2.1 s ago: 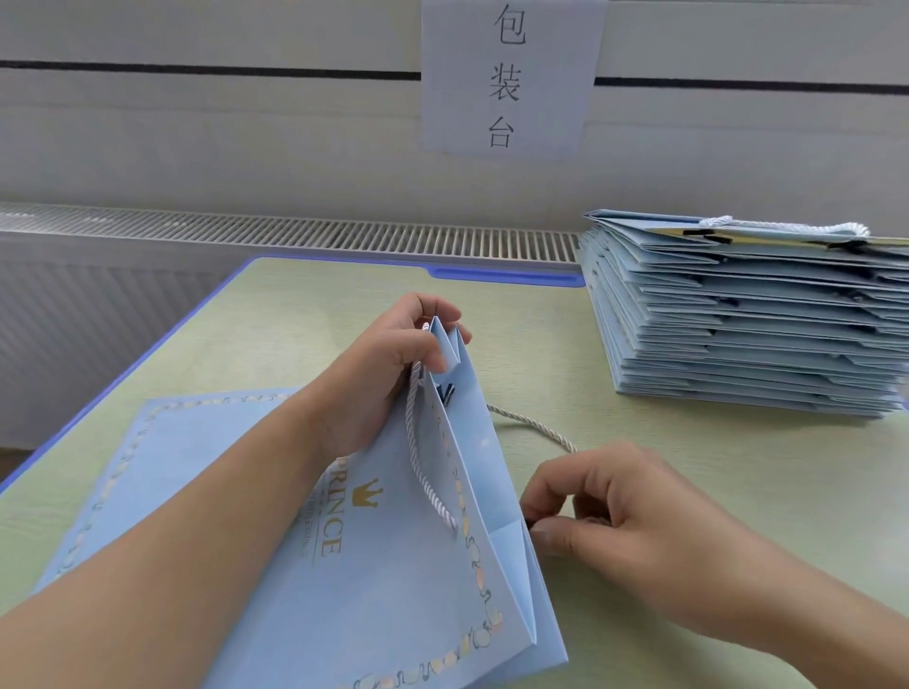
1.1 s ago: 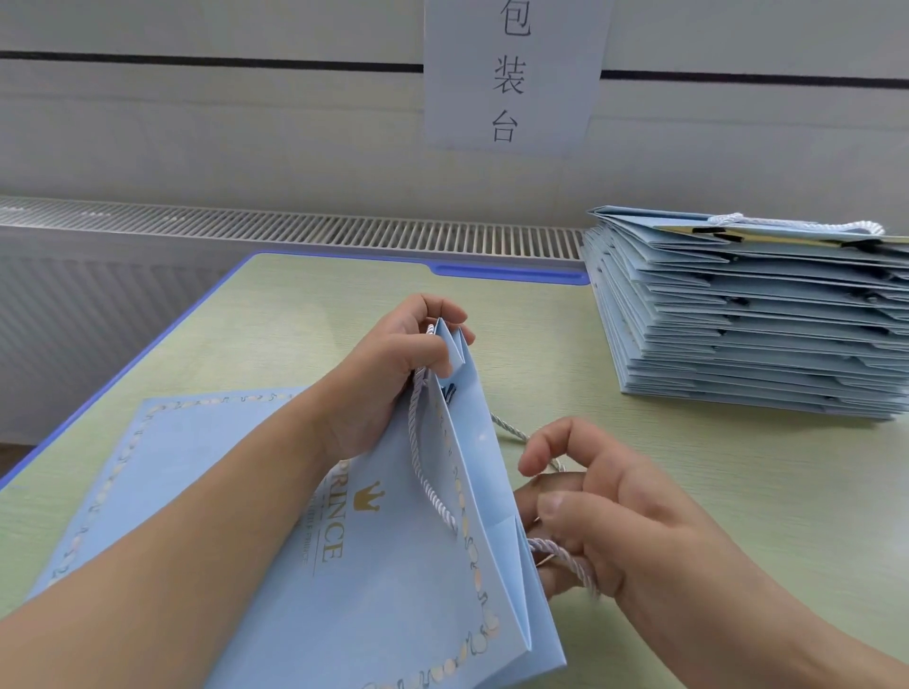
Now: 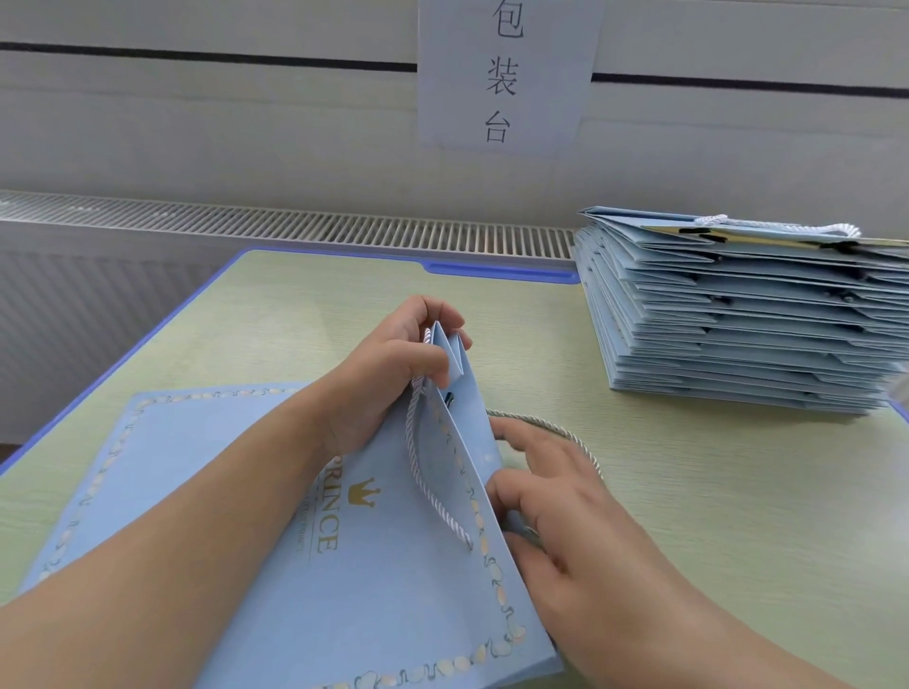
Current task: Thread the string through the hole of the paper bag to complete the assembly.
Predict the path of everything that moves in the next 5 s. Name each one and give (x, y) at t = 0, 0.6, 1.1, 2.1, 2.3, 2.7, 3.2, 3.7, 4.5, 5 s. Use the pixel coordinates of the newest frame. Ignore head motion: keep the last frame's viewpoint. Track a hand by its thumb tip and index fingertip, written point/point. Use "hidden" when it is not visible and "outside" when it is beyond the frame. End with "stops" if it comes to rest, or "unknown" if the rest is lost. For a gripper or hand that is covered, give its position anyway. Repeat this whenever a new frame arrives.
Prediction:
light blue paper gift bag: (320, 528) (318, 529) (320, 527) (321, 538) (323, 536) (327, 530) (510, 421) outside (793, 214) (763, 224)
white twisted handle string: (579, 446) (574, 444) (561, 472) (646, 439) (614, 458) hidden hidden hidden (827, 236) (782, 166)
left hand: (439, 387)/(469, 332) (438, 379)/(468, 330) (426, 367)/(462, 313) (513, 383)/(496, 336) (503, 354)/(489, 321) (472, 296)/(473, 275) (396, 300)/(367, 240) (673, 54)/outside (767, 118)/(744, 179) (754, 164)/(676, 169)
right hand: (475, 515)/(457, 517) (487, 501)/(469, 501) (521, 418)/(513, 337) (601, 385)/(582, 392) (571, 389)/(566, 373) (472, 456)/(453, 450) (748, 433)/(699, 379) unknown

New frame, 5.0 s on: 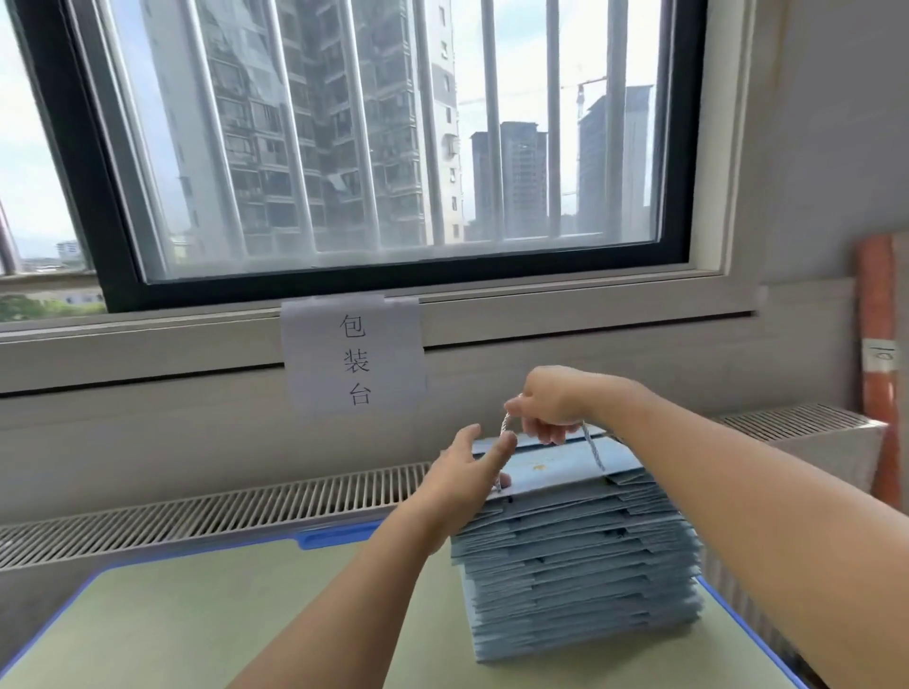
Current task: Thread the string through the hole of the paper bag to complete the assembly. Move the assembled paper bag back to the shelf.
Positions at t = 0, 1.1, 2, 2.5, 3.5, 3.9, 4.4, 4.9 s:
light blue paper gift bag: (551, 463) (544, 480) outside outside outside outside outside outside
white twisted handle string: (547, 419) (550, 469) outside outside outside outside outside (472, 610)
stack of blue paper bags: (575, 554) (571, 558) outside outside outside outside outside outside
left hand: (519, 431)/(484, 425) (510, 504)/(508, 536) outside outside outside outside/(389, 681) (410, 659)/(419, 601) (346, 634)/(275, 592)
right hand: (504, 405)/(532, 437) (607, 464)/(628, 473) outside outside/(505, 655) outside/(520, 654) (368, 664)/(291, 570) (448, 682)/(459, 658) (535, 619)/(541, 671)

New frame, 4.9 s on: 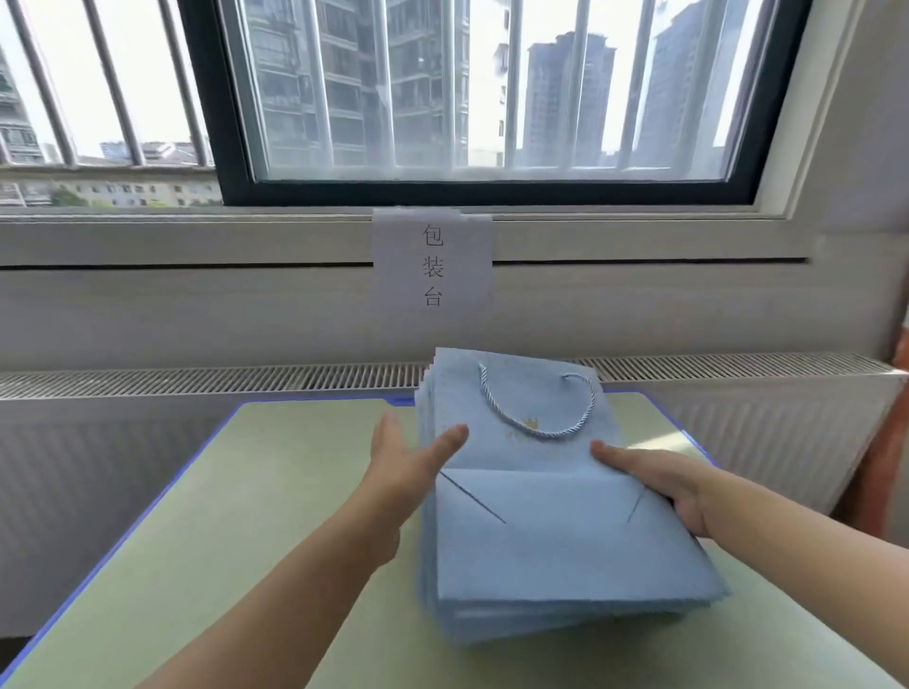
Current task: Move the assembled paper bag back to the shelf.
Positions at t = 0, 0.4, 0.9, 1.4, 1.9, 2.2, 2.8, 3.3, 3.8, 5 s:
light blue paper gift bag: (547, 480) (527, 507) (530, 521) (532, 530) (526, 517) (521, 514) (521, 504) (520, 504) (487, 475) (127, 430)
white twisted handle string: (540, 433) (528, 455) (536, 470) (518, 468) (523, 461) (516, 454) (517, 460) (520, 463) (481, 436) (100, 382)
stack of blue paper bags: (543, 509) (530, 525) (533, 540) (534, 550) (529, 537) (524, 534) (524, 530) (523, 531) (491, 502) (131, 443)
left hand: (465, 424)/(402, 408) (454, 493)/(445, 484) (506, 438)/(488, 373) (495, 448)/(474, 400) (498, 440)/(477, 393) (450, 444)/(422, 422) (446, 451)/(414, 443) (453, 451)/(418, 490) (418, 429)/(409, 466) outside
right hand: (581, 450)/(580, 485) (572, 462)/(562, 490) (577, 488)/(575, 500) (546, 423)/(569, 369) (560, 431)/(585, 432) (567, 438)/(574, 447) (568, 451)/(572, 473) (567, 467)/(574, 489) (528, 429)/(526, 461) (163, 332)/(177, 366)

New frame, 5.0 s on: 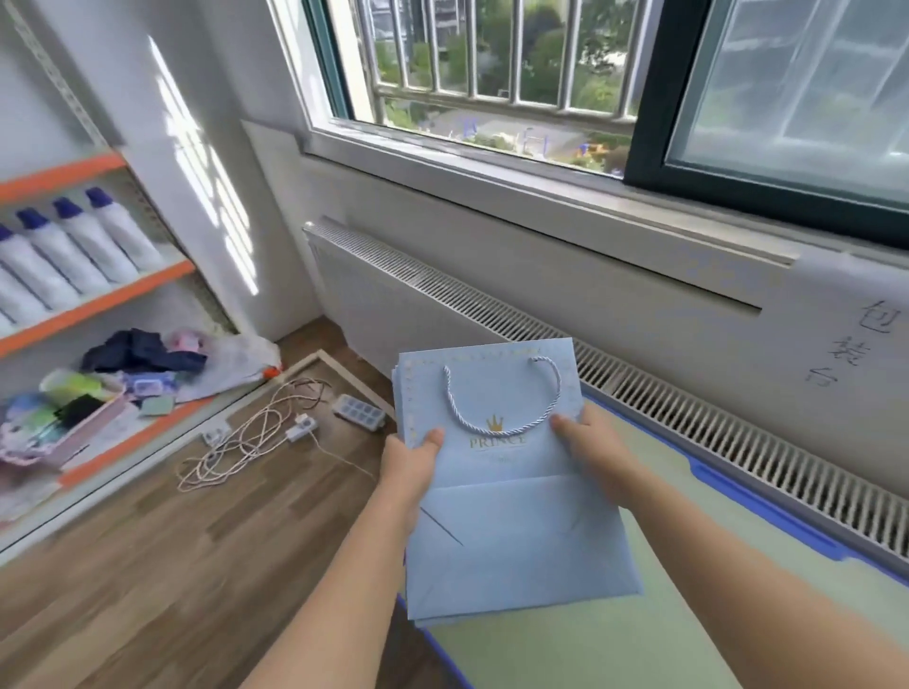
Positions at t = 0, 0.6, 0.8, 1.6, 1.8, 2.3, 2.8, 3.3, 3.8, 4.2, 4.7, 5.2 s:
light blue paper gift bag: (507, 479) (349, 445) (279, 421) (39, 318) (16, 285) outside outside outside outside outside stops
white twisted handle string: (501, 433) (333, 408) (262, 388) (19, 293) outside outside outside outside outside outside stops
stack of blue paper bags: (507, 490) (351, 455) (280, 430) (44, 324) (22, 291) outside outside outside outside outside stops
left hand: (435, 428)/(417, 438) (274, 422)/(267, 441) (206, 407)/(208, 422) outside outside outside outside outside outside outside outside outside
right hand: (544, 416)/(542, 421) (376, 372)/(389, 379) (303, 355)/(319, 360) (44, 269)/(67, 281) (27, 242)/(43, 253) outside outside outside outside outside outside outside

